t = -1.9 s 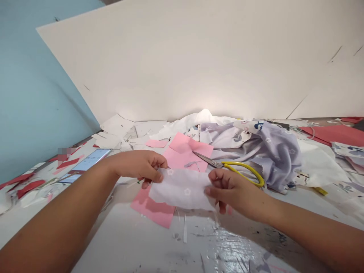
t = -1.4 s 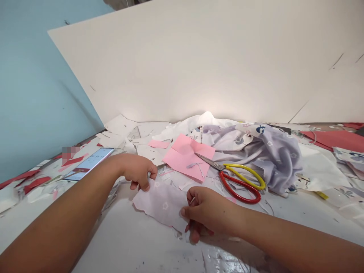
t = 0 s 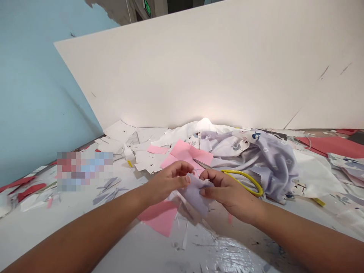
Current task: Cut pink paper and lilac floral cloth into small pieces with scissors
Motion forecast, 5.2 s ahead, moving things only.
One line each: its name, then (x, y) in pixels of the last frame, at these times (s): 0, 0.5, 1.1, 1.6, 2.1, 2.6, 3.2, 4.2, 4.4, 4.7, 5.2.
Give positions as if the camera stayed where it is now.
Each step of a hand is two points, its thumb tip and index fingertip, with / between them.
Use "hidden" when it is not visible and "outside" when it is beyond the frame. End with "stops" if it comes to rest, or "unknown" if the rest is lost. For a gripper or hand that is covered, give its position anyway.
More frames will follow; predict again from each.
small lilac floral cloth piece: (194, 194) (194, 184) (193, 181) (194, 183) (194, 182) (195, 179) (195, 176) (198, 178) (198, 174) (197, 169) (197, 160)
left hand: (191, 177)/(192, 171) (192, 177)/(186, 179) (191, 178)/(182, 177) (194, 183)/(183, 179) (188, 174)/(187, 178) (188, 172)/(189, 170) (189, 175)/(189, 176) (182, 177)/(191, 181) (183, 173)/(191, 179) (183, 170)/(188, 172) (190, 162)/(190, 166)
right hand: (201, 190)/(202, 184) (198, 178)/(202, 177) (201, 176)/(200, 173) (199, 177)/(202, 173) (200, 178)/(202, 172) (200, 178)/(202, 178) (201, 173)/(201, 174) (207, 172)/(206, 172) (206, 169)/(207, 171) (206, 166)/(209, 168) (200, 164)/(207, 162)

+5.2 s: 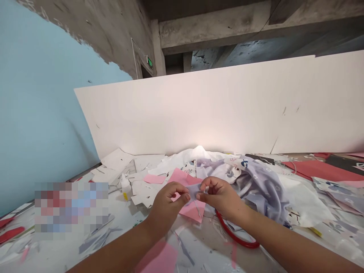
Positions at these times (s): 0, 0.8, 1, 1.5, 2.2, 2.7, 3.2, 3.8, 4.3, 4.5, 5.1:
small lilac floral cloth piece: (193, 191) (195, 161) (196, 162) (196, 163) (194, 164) (193, 171) (192, 175) (194, 174) (198, 176) (194, 179) (191, 180)
left hand: (188, 194)/(187, 198) (189, 165)/(187, 165) (188, 167)/(188, 165) (190, 175)/(185, 168) (188, 165)/(185, 170) (199, 174)/(196, 179) (195, 179)/(197, 181) (196, 174)/(198, 181) (199, 176)/(202, 181) (196, 178)/(197, 183) (192, 178)/(194, 182)
right hand: (197, 195)/(202, 192) (199, 160)/(201, 158) (203, 161)/(201, 159) (205, 167)/(204, 160) (198, 159)/(198, 160) (194, 167)/(196, 173) (193, 169)/(197, 177) (197, 167)/(198, 173) (200, 167)/(203, 174) (206, 172)/(209, 177) (240, 218)/(238, 216)

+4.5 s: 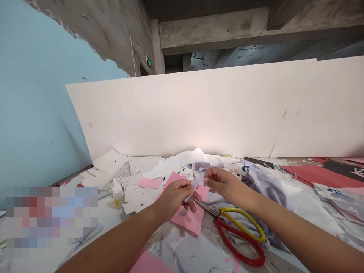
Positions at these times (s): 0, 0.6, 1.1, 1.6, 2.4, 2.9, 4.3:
small lilac floral cloth piece: (193, 186) (189, 187) (187, 186) (190, 188) (196, 193) (200, 195) (202, 204)
scissors with red and yellow handles: (222, 217) (226, 220) (234, 202) (233, 211) (235, 214) (233, 218) (231, 221)
left hand: (195, 185)/(196, 191) (191, 185)/(193, 189) (189, 186)/(191, 187) (192, 188)/(194, 191) (197, 193)/(199, 201) (200, 196)/(202, 206) (205, 204)/(203, 214)
right hand: (206, 179)/(209, 184) (243, 230)/(240, 227) (227, 206)/(239, 211) (233, 233)/(238, 221) (232, 248)/(227, 213) (230, 250)/(225, 217) (230, 253)/(225, 227)

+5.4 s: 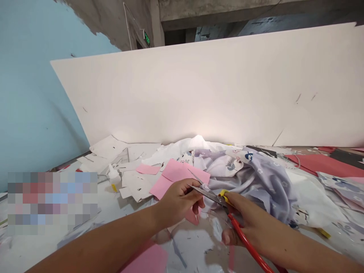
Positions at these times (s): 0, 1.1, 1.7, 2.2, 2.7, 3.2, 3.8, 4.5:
left hand: (203, 190)/(203, 199) (204, 190)/(204, 200) (203, 188)/(201, 199) (203, 188)/(202, 198) (204, 185)/(203, 195) (201, 184)/(199, 187) (195, 185)/(195, 185) (195, 183)/(192, 182)
right hand: (227, 233)/(226, 216) (226, 234)/(226, 215) (224, 228)/(222, 217) (224, 221)/(227, 222) (221, 221)/(233, 225) (220, 220)/(234, 222) (219, 217)/(235, 223) (218, 219)/(236, 226)

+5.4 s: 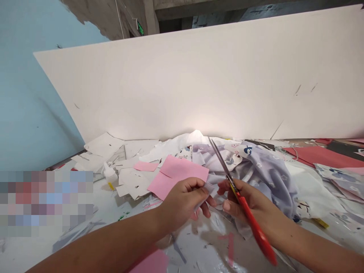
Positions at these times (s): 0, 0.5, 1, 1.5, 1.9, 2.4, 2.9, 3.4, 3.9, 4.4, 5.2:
small lilac floral cloth piece: (208, 190) (220, 202) (217, 202) (216, 193) (216, 192) (217, 203) (215, 198) (219, 197) (215, 202) (216, 201) (202, 228)
scissors with red and yellow handles: (236, 191) (243, 184) (250, 186) (250, 184) (243, 182) (243, 189) (240, 192) (253, 186) (245, 196) (252, 184) (250, 190)
left hand: (212, 187)/(211, 197) (222, 201)/(220, 204) (214, 206)/(215, 205) (207, 187)/(205, 189) (201, 182)/(199, 187) (209, 190)/(203, 189) (202, 188)/(206, 191) (208, 199)/(204, 185) (227, 222)/(220, 198) (198, 183)/(193, 187) (214, 207)/(213, 187)
right hand: (219, 204)/(220, 191) (220, 193)/(230, 190) (224, 187)/(230, 189) (227, 191)/(229, 192) (227, 186)/(228, 193) (222, 203)/(227, 197) (218, 206)/(229, 199) (228, 188)/(230, 189) (222, 201)/(225, 200) (233, 189)/(234, 186) (228, 204)/(230, 199)

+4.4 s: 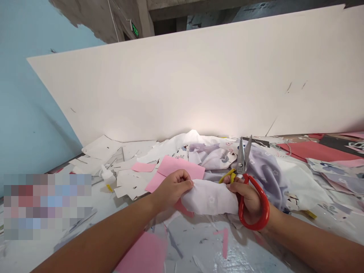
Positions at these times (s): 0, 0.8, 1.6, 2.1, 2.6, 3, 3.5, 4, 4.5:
small lilac floral cloth piece: (210, 198) (195, 223) (220, 208) (199, 188) (189, 165) (191, 136) (192, 137) stops
scissors with red and yellow handles: (243, 180) (240, 186) (243, 181) (235, 185) (229, 186) (225, 194) stops
left hand: (193, 182)/(188, 185) (205, 203)/(205, 184) (214, 198)/(227, 196) (199, 175)/(201, 180) (192, 158)/(187, 150) (193, 129)/(187, 123) (187, 128)/(183, 129) stops
right hand: (226, 186)/(228, 182) (219, 199)/(222, 194) (222, 190)/(224, 192) (220, 193)/(220, 195) (221, 186)/(220, 207) (224, 211)/(210, 203) (226, 197)/(221, 213) (225, 193)/(218, 213) (223, 192)/(226, 215)

